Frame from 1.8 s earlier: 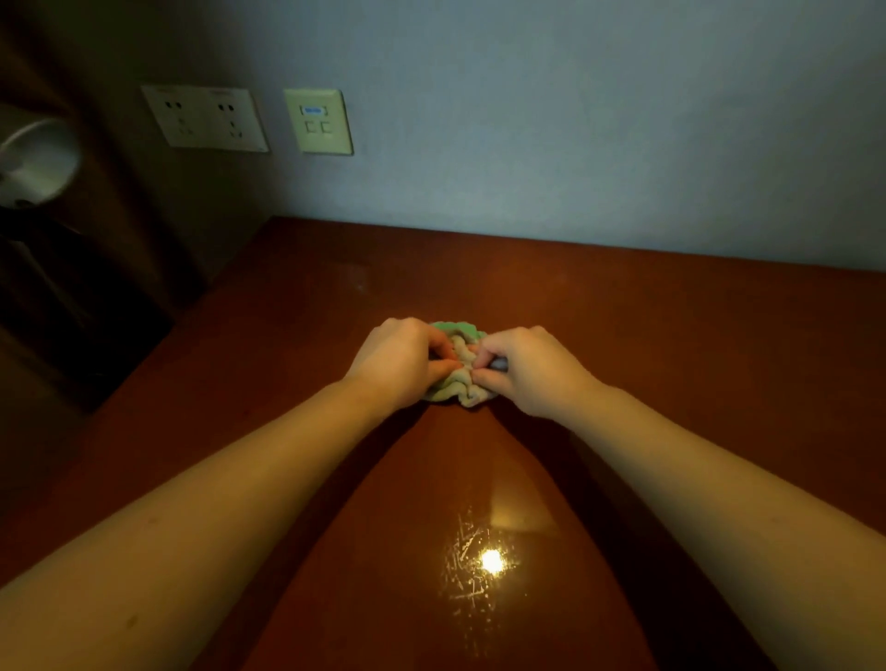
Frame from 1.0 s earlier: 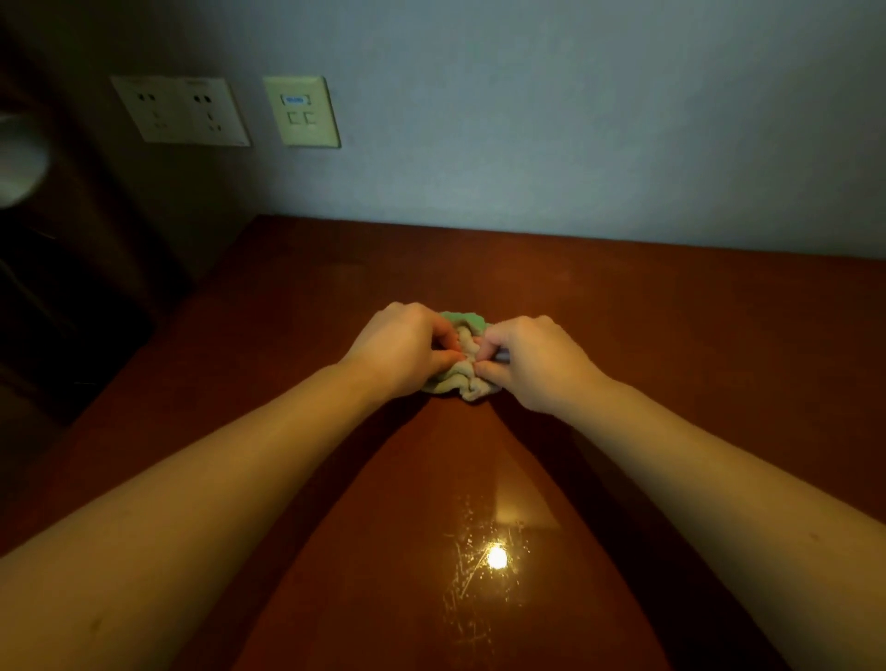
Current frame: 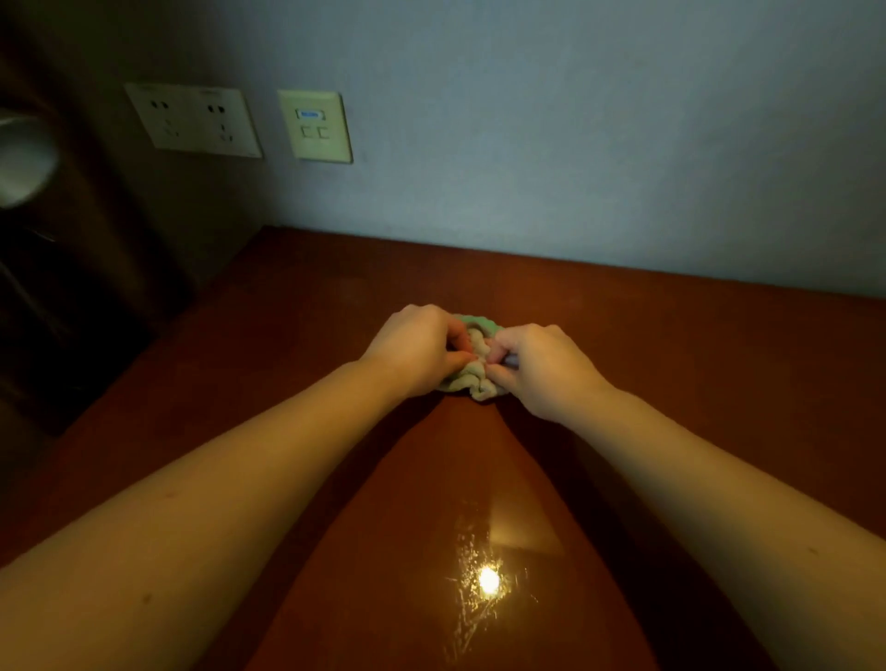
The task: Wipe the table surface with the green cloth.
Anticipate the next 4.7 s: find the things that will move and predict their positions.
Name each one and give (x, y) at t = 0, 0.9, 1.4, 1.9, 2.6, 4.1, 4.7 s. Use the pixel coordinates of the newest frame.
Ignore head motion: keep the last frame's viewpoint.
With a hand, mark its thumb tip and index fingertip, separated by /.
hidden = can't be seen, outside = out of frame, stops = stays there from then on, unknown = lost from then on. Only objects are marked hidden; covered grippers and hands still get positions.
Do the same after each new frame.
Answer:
green cloth: (475, 357) (474, 340) (478, 327) (475, 302) (481, 304) (506, 260) (536, 271)
left hand: (472, 355)/(465, 357) (471, 342)/(465, 346) (472, 328)/(466, 329) (467, 305)/(465, 301) (471, 305)/(471, 305) (495, 261)/(494, 260) (527, 274)/(525, 273)
right hand: (482, 368)/(488, 373) (482, 353)/(486, 356) (487, 338)/(492, 338) (491, 312)/(497, 313) (495, 312)/(503, 313) (520, 268)/(523, 269) (549, 281)/(556, 281)

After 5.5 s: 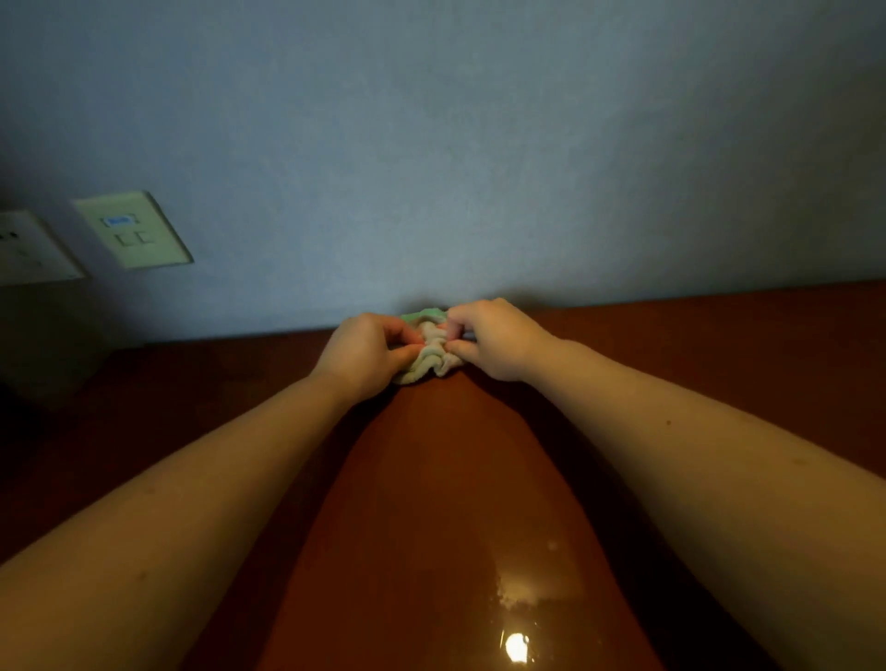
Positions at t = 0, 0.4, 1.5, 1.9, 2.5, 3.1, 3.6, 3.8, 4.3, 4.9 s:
green cloth: (432, 344) (433, 357) (435, 374) (436, 400) (431, 423) (435, 491) (436, 524) (432, 503) (429, 532) (432, 535)
left hand: (417, 351)/(420, 349) (423, 364)/(423, 361) (425, 381)/(424, 381) (421, 404)/(419, 401) (424, 427)/(418, 426) (419, 494)/(415, 488) (434, 553)/(423, 538) (438, 526)/(430, 510) (429, 505)/(430, 490) (426, 570)/(436, 542)
right hand: (449, 350)/(454, 350) (452, 365)/(460, 365) (457, 386)/(465, 386) (458, 415)/(468, 417) (452, 432)/(457, 437) (458, 510)/(466, 513) (451, 552)/(455, 545) (449, 526)/(454, 520) (437, 526)/(433, 488) (434, 573)/(425, 510)

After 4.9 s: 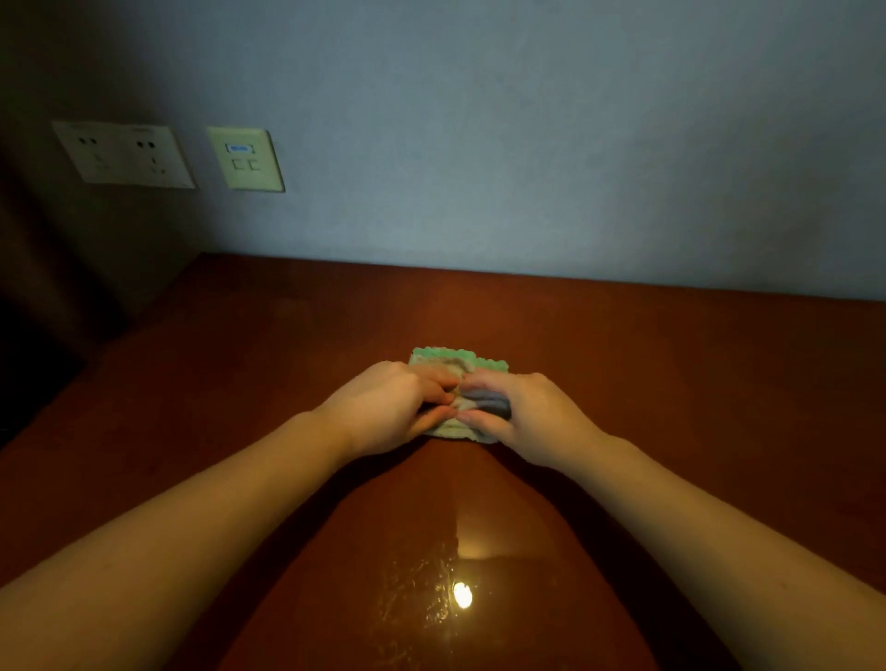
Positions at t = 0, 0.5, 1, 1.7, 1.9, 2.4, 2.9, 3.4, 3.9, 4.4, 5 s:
green cloth: (458, 394) (458, 386) (461, 397) (459, 446) (460, 435) (461, 439) (460, 428) (457, 436) (455, 461) (455, 482) (454, 458)
left hand: (454, 411)/(459, 402) (454, 398)/(462, 379) (458, 411)/(462, 395) (454, 464)/(460, 436) (457, 449)/(464, 438) (459, 442)/(455, 389) (457, 444)/(461, 390) (457, 454)/(460, 400) (452, 485)/(458, 421) (455, 507)/(459, 437) (459, 479)/(456, 415)
right hand: (458, 414)/(454, 383) (463, 399)/(448, 383) (468, 409)/(456, 380) (470, 461)/(458, 417) (473, 453)/(456, 405) (481, 441)/(483, 419) (474, 437)/(468, 391) (469, 463)/(459, 401) (472, 487)/(456, 422) (473, 498)/(457, 433) (471, 473)/(458, 413)

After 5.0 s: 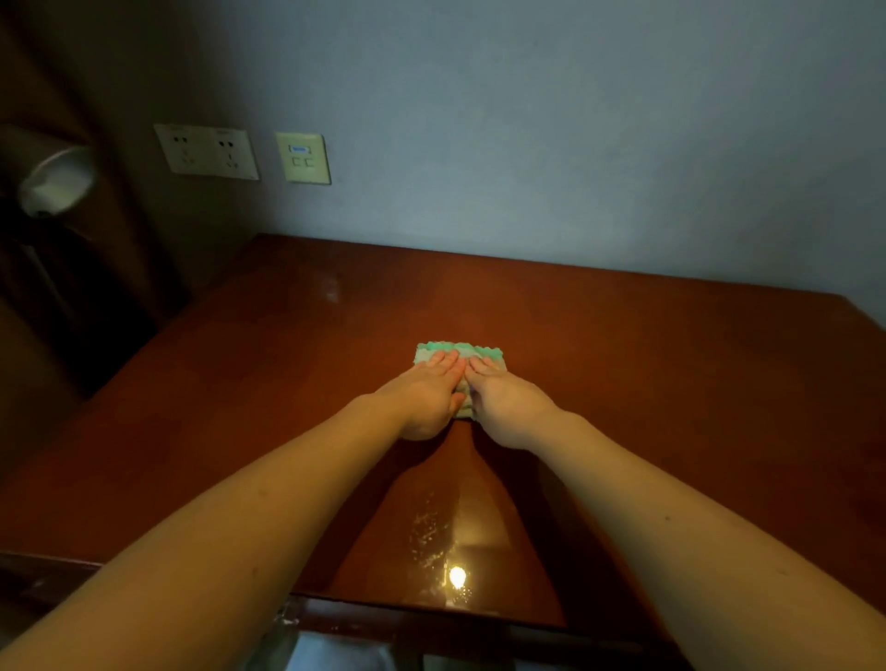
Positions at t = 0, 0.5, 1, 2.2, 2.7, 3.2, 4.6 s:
green cloth: (461, 379) (460, 400) (461, 414) (459, 435) (454, 446) (449, 430) (441, 492)
left hand: (464, 391)/(463, 351) (461, 415)/(463, 369) (461, 429)/(464, 380) (455, 443)/(461, 395) (449, 454)/(456, 405) (446, 440)/(451, 394) (429, 499)/(447, 453)
right hand: (473, 389)/(465, 348) (472, 416)/(464, 371) (473, 429)/(466, 379) (469, 452)/(466, 399) (461, 459)/(461, 409) (457, 445)/(458, 398) (454, 507)/(447, 465)

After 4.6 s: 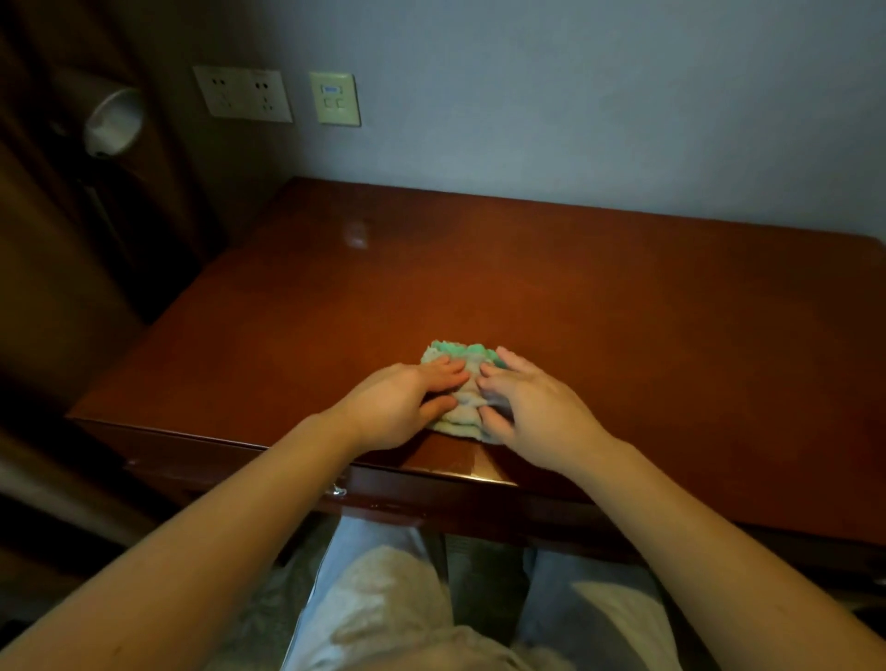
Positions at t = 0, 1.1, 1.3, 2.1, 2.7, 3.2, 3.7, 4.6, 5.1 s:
green cloth: (467, 392) (464, 443) (470, 451) (526, 460) (533, 410) (531, 401) (530, 411) (528, 400) (525, 369)
left hand: (457, 396)/(473, 361) (446, 451)/(462, 424) (454, 460)/(469, 433) (515, 465)/(528, 441) (531, 410)/(541, 390) (520, 413)/(528, 398) (522, 422)/(528, 406) (519, 408)/(524, 395) (519, 377)/(522, 366)
right hand: (478, 402)/(472, 371) (486, 467)/(472, 430) (492, 475)/(480, 437) (550, 481)/(533, 447) (554, 426)/(542, 412) (549, 409)/(539, 400) (548, 431)/(540, 422) (542, 417)/(536, 411) (536, 383)/(530, 377)

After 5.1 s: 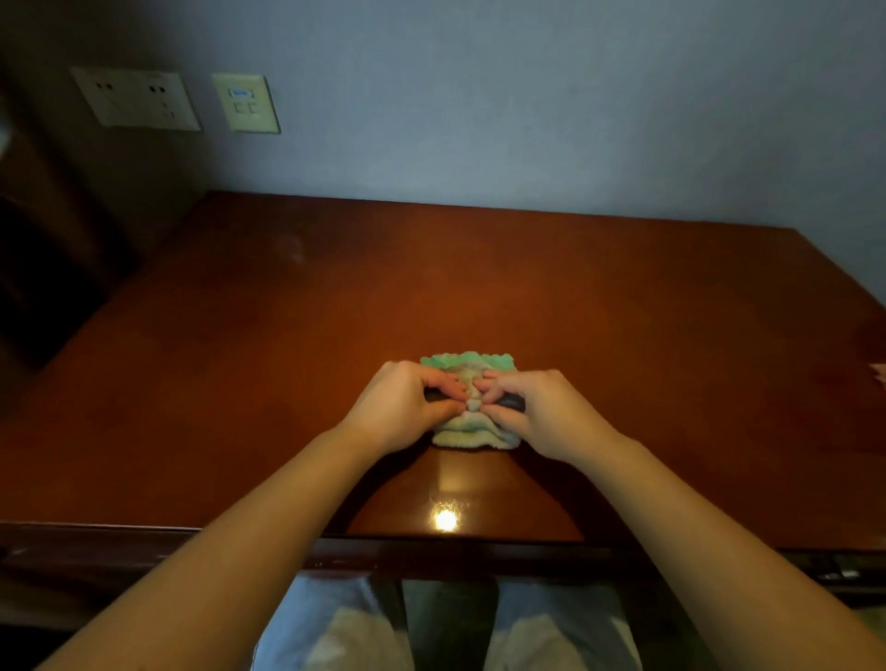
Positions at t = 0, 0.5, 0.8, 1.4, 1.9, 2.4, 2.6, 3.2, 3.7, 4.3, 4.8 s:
green cloth: (471, 400) (468, 386) (468, 388) (467, 380) (466, 383) (465, 373) (466, 355) (464, 361) (463, 352) (469, 326) (469, 327)
left hand: (465, 409)/(467, 396) (463, 392)/(466, 381) (463, 396)/(468, 386) (467, 388)/(466, 377) (464, 400)/(471, 379) (465, 393)/(471, 370) (468, 371)/(472, 354) (461, 381)/(467, 362) (462, 371)/(469, 352) (468, 338)/(472, 327) (469, 343)/(475, 331)
right hand: (483, 414)/(476, 407) (476, 396)/(472, 393) (480, 400)/(474, 396) (477, 394)/(473, 388) (472, 404)/(470, 392) (473, 391)/(471, 379) (472, 374)/(469, 359) (468, 384)/(469, 372) (468, 373)/(472, 363) (470, 343)/(474, 334) (474, 346)/(476, 340)

